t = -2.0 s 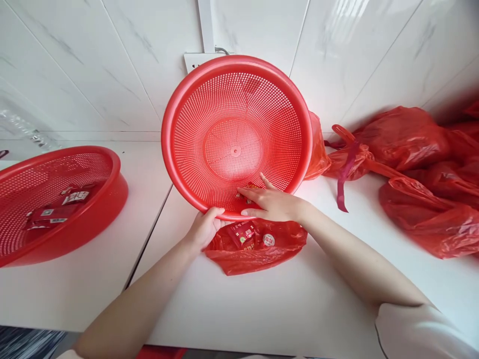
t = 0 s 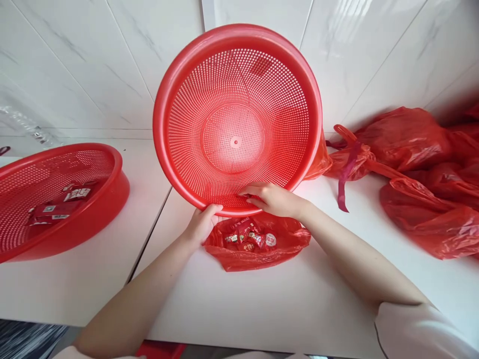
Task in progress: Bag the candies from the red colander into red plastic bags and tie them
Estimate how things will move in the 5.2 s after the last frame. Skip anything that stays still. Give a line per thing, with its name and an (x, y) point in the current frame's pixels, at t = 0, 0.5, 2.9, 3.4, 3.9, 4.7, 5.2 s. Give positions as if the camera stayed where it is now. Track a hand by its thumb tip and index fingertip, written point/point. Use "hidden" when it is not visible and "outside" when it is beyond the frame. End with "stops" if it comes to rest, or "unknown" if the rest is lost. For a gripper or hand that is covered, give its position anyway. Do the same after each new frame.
red plastic colander: (237, 122) (218, 124) hidden outside outside stops
red plastic bag: (256, 242) (256, 242) (256, 242) (256, 242) (256, 242) (278, 246) (292, 173)
small red and gold candy: (249, 196) (271, 192) hidden hidden hidden hidden hidden
left hand: (224, 205)/(229, 190) (215, 199)/(220, 196) unknown
right hand: (249, 200)/(238, 195) (257, 199)/(244, 192) (124, 266)/(119, 227) (98, 228)/(108, 200) (235, 248)/(215, 223) (358, 197)/(345, 197) unknown

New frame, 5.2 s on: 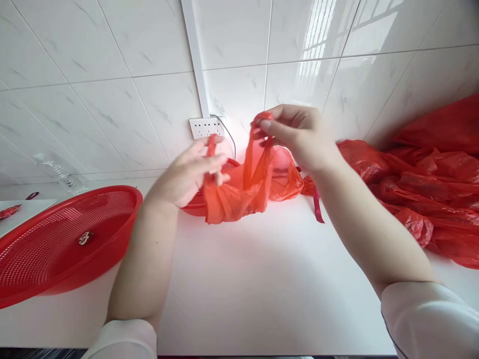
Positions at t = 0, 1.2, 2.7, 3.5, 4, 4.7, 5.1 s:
red plastic bag: (238, 191) (238, 210) (261, 214) (265, 220) (308, 188) (411, 195) (411, 195)
red plastic bag: (284, 175) (284, 175) (284, 175) (284, 175) (284, 175) (284, 175) (271, 178)
left hand: (229, 157)/(229, 142) (232, 183)/(237, 180) (223, 205)/(218, 212) (221, 197)/(226, 196) (223, 198)/(226, 196) (226, 198)/(226, 198) (230, 197)/(230, 197)
right hand: (261, 122)/(255, 129) (250, 176)/(241, 163) (287, 177)/(287, 180) (258, 203)/(264, 209) (315, 163)/(316, 171) (314, 160)/(306, 160) (272, 207)/(268, 211)

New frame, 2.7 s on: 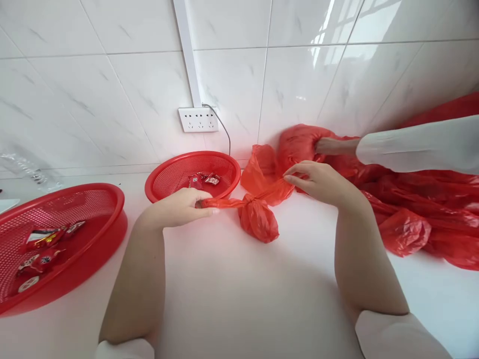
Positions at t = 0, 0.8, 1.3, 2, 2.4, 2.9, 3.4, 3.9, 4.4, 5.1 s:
red plastic bag: (258, 217) (261, 222) (305, 188) (412, 196) stops
red plastic bag: (263, 172) (263, 172) (263, 172) (263, 172) (269, 178) (255, 248) (244, 251) (248, 252) (243, 256) (241, 256)
left hand: (216, 209)/(210, 217) (213, 200)/(219, 198) (215, 201)/(219, 198) (220, 201)/(220, 199) (224, 200)/(224, 199) (243, 225)/(247, 234) (219, 268)/(221, 271) (216, 262)/(237, 234) (221, 259)/(229, 243) (200, 217)/(201, 211)
right hand: (288, 177)/(287, 180) (255, 205)/(261, 212) (319, 162)/(320, 171) (317, 158)/(307, 158) (269, 208)/(265, 212) (260, 244)/(263, 251) (275, 242)/(284, 247) (285, 261)/(254, 234) (279, 262)/(249, 232) (253, 221)/(239, 213)

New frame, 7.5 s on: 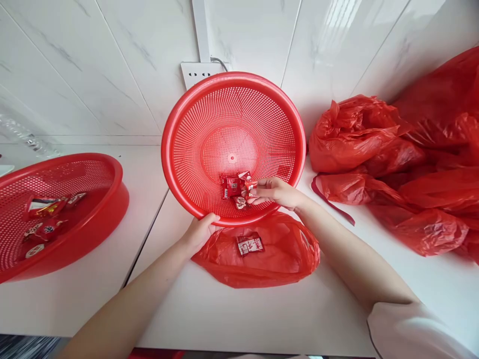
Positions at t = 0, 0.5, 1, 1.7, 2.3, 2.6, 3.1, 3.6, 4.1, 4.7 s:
small red and white candy: (251, 189) (252, 195) (251, 195) (242, 227) (234, 258) stops
dark red picture candy packet: (240, 202) (240, 202) (240, 202) (241, 202) (244, 202) (247, 195) (267, 245) stops
slim dark red candy: hidden hidden hidden hidden hidden hidden hidden (245, 196) (243, 199) (250, 218)
right hand: (251, 194)/(244, 191) (251, 195)/(245, 195) (250, 196)/(244, 197) (248, 217)/(236, 208) (247, 202)/(238, 194) (250, 194)/(242, 182) (254, 209)/(248, 209) (252, 207)/(243, 201) (245, 206)/(239, 204) (248, 222)/(244, 219)

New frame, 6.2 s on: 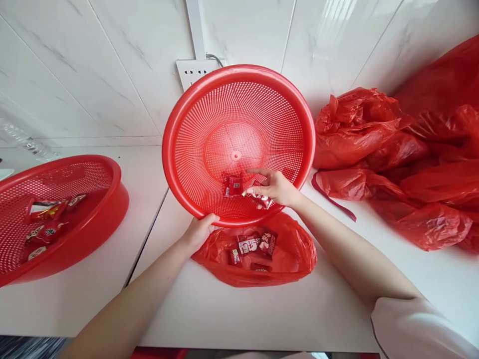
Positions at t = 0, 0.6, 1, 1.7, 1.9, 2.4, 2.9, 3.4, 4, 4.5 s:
red and white snack packet: (258, 195) (252, 198) (250, 192) (246, 203) (248, 190) (250, 193) (252, 192) (255, 261) stops
red square snack packet: (233, 184) (233, 184) (233, 184) (233, 184) (233, 184) (233, 184) (233, 184) (233, 184) (239, 196) (237, 200)
right hand: (249, 193)/(246, 173) (246, 204)/(242, 186) (250, 186)/(243, 178) (250, 212)/(238, 195) (247, 198)/(244, 193) (247, 199)/(241, 196) (250, 184)/(255, 180) (247, 199)/(240, 192) (243, 203)/(240, 191) (242, 208)/(242, 201)

